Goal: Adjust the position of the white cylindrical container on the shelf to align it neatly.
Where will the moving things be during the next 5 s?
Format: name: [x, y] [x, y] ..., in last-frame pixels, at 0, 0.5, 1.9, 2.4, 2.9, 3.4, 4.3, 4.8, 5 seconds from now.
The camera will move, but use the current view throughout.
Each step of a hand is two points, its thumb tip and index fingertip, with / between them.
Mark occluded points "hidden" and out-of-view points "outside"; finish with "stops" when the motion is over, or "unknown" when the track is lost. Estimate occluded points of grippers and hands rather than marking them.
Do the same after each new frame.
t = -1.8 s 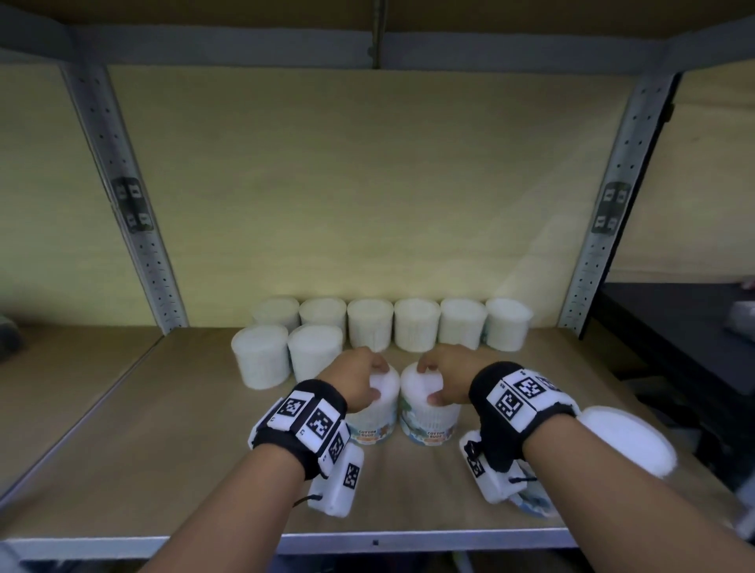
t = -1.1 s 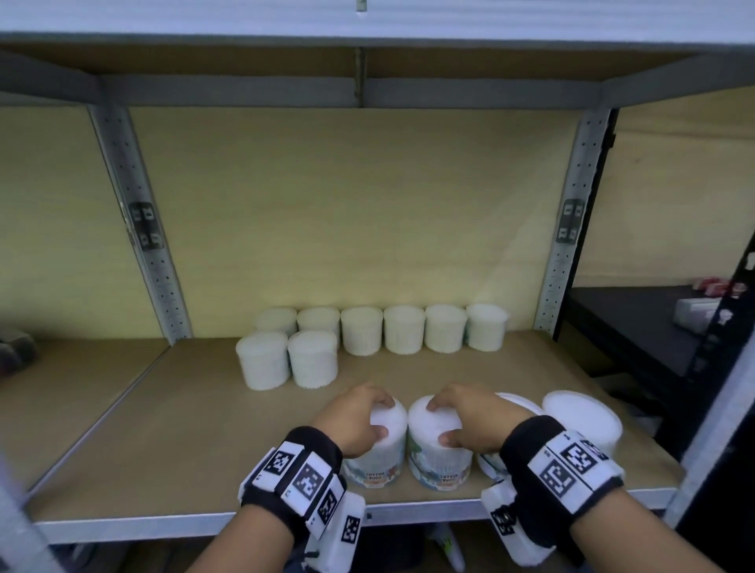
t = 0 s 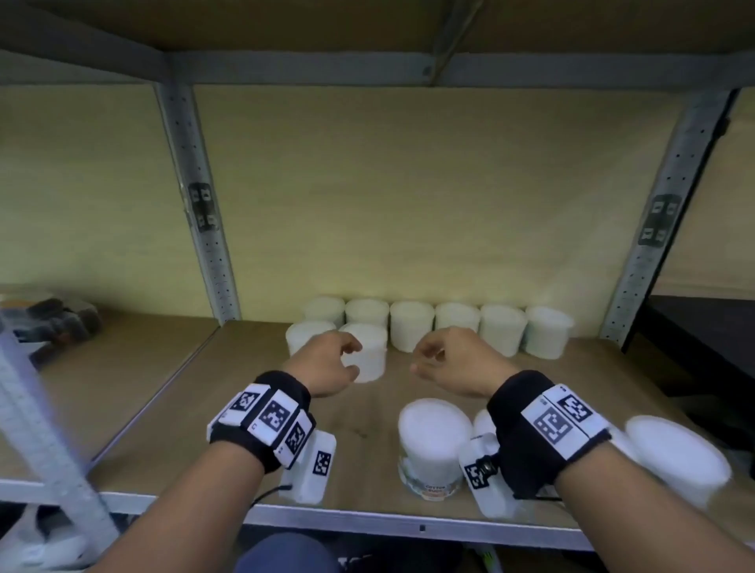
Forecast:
white cotton swab tub: [304, 338] [304, 338] [318, 350] stops
left hand: [360, 365]/[362, 341] [320, 331]/[315, 318] [326, 335]/[319, 319] [326, 334]/[320, 318] [326, 334]/[320, 320] [326, 335]/[320, 320] [323, 337]/[323, 320] [320, 330]/[325, 318] [329, 334]/[318, 319]
right hand: [411, 366]/[413, 353] [361, 331]/[371, 322] [360, 336]/[350, 319] [354, 347]/[351, 320] [347, 338]/[355, 318] [358, 345]/[352, 322] [364, 344]/[350, 321] stops

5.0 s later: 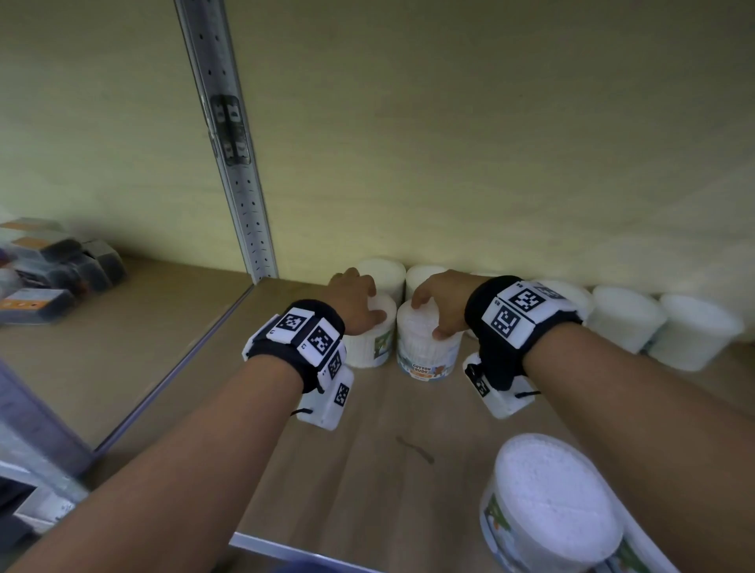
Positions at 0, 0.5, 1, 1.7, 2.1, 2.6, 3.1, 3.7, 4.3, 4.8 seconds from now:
white cotton swab tub: [370, 334] [369, 334] [369, 334] [368, 335] [368, 334] [365, 341] [344, 375] [341, 428] [342, 437] [261, 411]
white cotton swab tub: [427, 341] [427, 341] [428, 341] [427, 340] [427, 340] [424, 352] [405, 409] [419, 497] [436, 514] [439, 529]
left hand: [384, 313]/[370, 290] [354, 312]/[391, 301] [387, 313]/[372, 290] [385, 314]/[371, 297] [380, 318]/[375, 298] [376, 325]/[371, 302] [347, 375]/[346, 346] [351, 452]/[352, 409] [373, 435]/[384, 396] [572, 327]/[559, 292]
right hand: [432, 332]/[413, 297] [434, 333]/[413, 297] [433, 332]/[414, 297] [434, 333]/[414, 296] [434, 334]/[413, 298] [426, 348]/[409, 308] [409, 406]/[389, 358] [432, 506]/[394, 434] [440, 482]/[418, 420] [652, 333]/[636, 308]

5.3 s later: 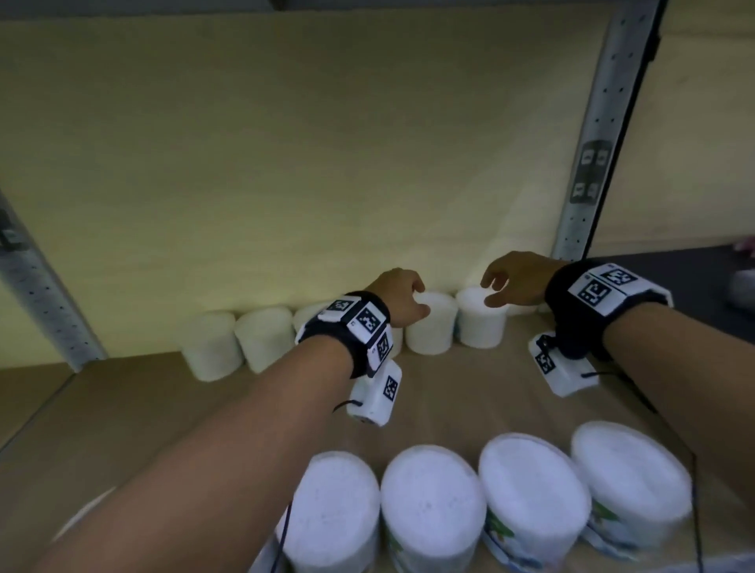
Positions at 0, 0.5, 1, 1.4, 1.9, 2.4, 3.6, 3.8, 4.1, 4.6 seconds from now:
left hand: [430, 307]/[421, 287] [445, 306]/[430, 288] [446, 311]/[430, 293] [446, 313]/[431, 294] stops

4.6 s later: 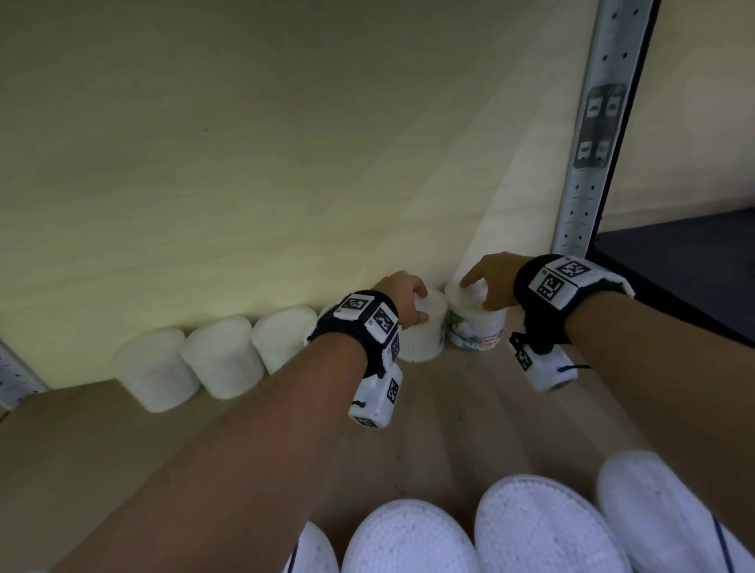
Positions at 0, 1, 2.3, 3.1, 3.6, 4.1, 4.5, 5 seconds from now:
white cotton swab tub: [421, 327] [421, 327] [424, 329] [459, 411] [488, 427] [480, 437] [476, 447] [476, 447]
white cotton swab tub: [475, 317] [475, 316] [478, 319] [528, 399] [564, 427] [571, 427] [584, 450] hidden
left hand: [426, 314]/[421, 291] [431, 308]/[420, 287] [436, 315]/[421, 291] [456, 415]/[446, 370] [485, 446]/[476, 395] [479, 422]/[475, 365] [361, 357]/[358, 318] [288, 322]/[281, 299]
right hand: [483, 299]/[463, 277] [484, 299]/[464, 278] [482, 304]/[466, 278] [547, 387]/[520, 346] [573, 436]/[549, 377] [566, 421]/[544, 364] [440, 328]/[439, 313] [337, 309]/[351, 293]

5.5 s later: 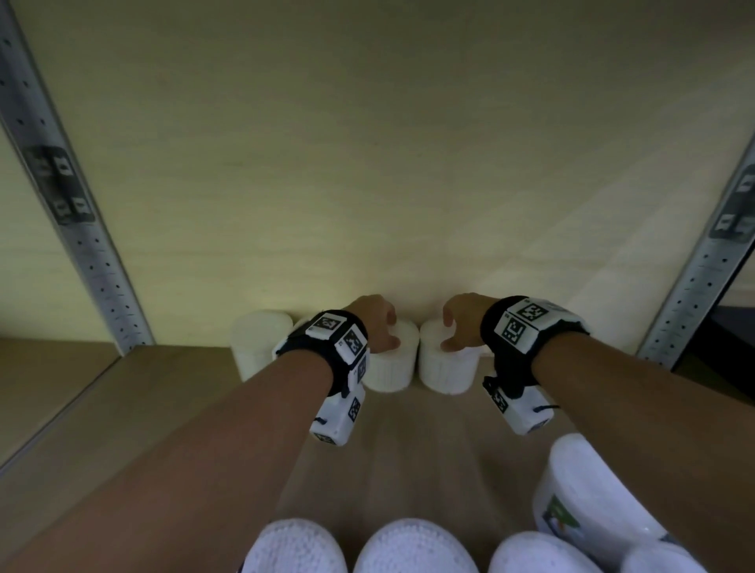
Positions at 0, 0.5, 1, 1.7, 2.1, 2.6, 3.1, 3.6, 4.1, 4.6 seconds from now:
left hand: [400, 337]/[390, 317] [399, 339]/[390, 317] [399, 339]/[391, 318] [399, 339]/[393, 319] [399, 339]/[395, 317] [399, 340]/[395, 317] [396, 341]/[396, 317] [386, 327]/[399, 310] [401, 341]/[398, 318] [408, 331]/[391, 311]
right hand: [436, 342]/[452, 324] [458, 342]/[440, 325] [438, 338]/[452, 314] [429, 342]/[445, 313] [456, 348]/[435, 318] [432, 342]/[445, 314] [440, 350]/[440, 319] stops

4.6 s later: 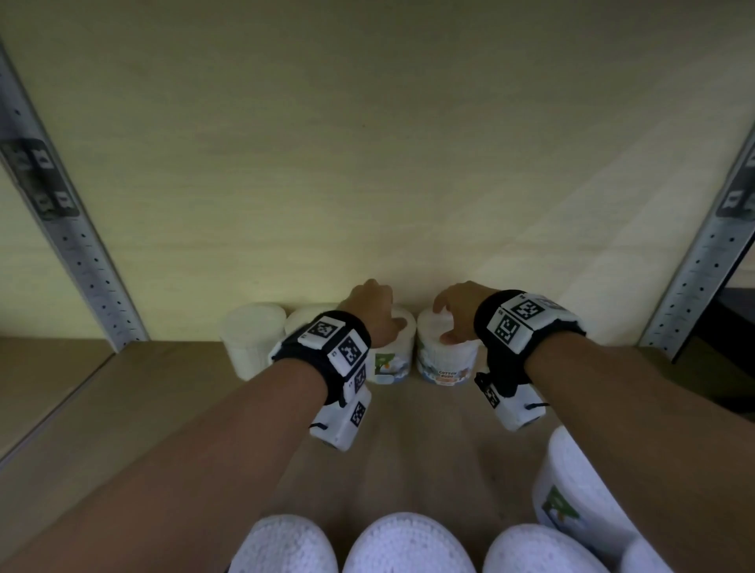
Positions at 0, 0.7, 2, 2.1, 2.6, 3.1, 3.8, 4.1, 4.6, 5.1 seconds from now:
white cotton swab tub: [300, 318] [300, 318] [300, 318] [300, 318] [300, 318] [300, 318] [300, 318] [300, 318] [298, 348] [298, 347]
white cotton swab tub: [389, 350] [387, 349] [397, 401] [402, 416] [417, 459] [415, 467] [394, 471] stops
white cotton swab tub: [446, 348] [446, 349] [457, 401] [460, 412] [478, 448] [484, 457] [512, 478] stops
left hand: [403, 320]/[386, 300] [391, 321]/[393, 302] [402, 382]/[394, 355] [406, 399]/[399, 368] [410, 473]/[398, 421] [413, 473]/[406, 418] [279, 370]/[279, 342] [256, 335]/[253, 313] [257, 327]/[258, 308] [258, 328]/[260, 309]
right hand: [436, 334]/[437, 304] [436, 338]/[437, 306] [440, 392]/[444, 344] [443, 421]/[441, 364] [480, 499]/[462, 412] [490, 483]/[476, 415] [379, 360]/[374, 344] [324, 324]/[335, 309] [301, 333]/[326, 313] [324, 316]/[305, 306]

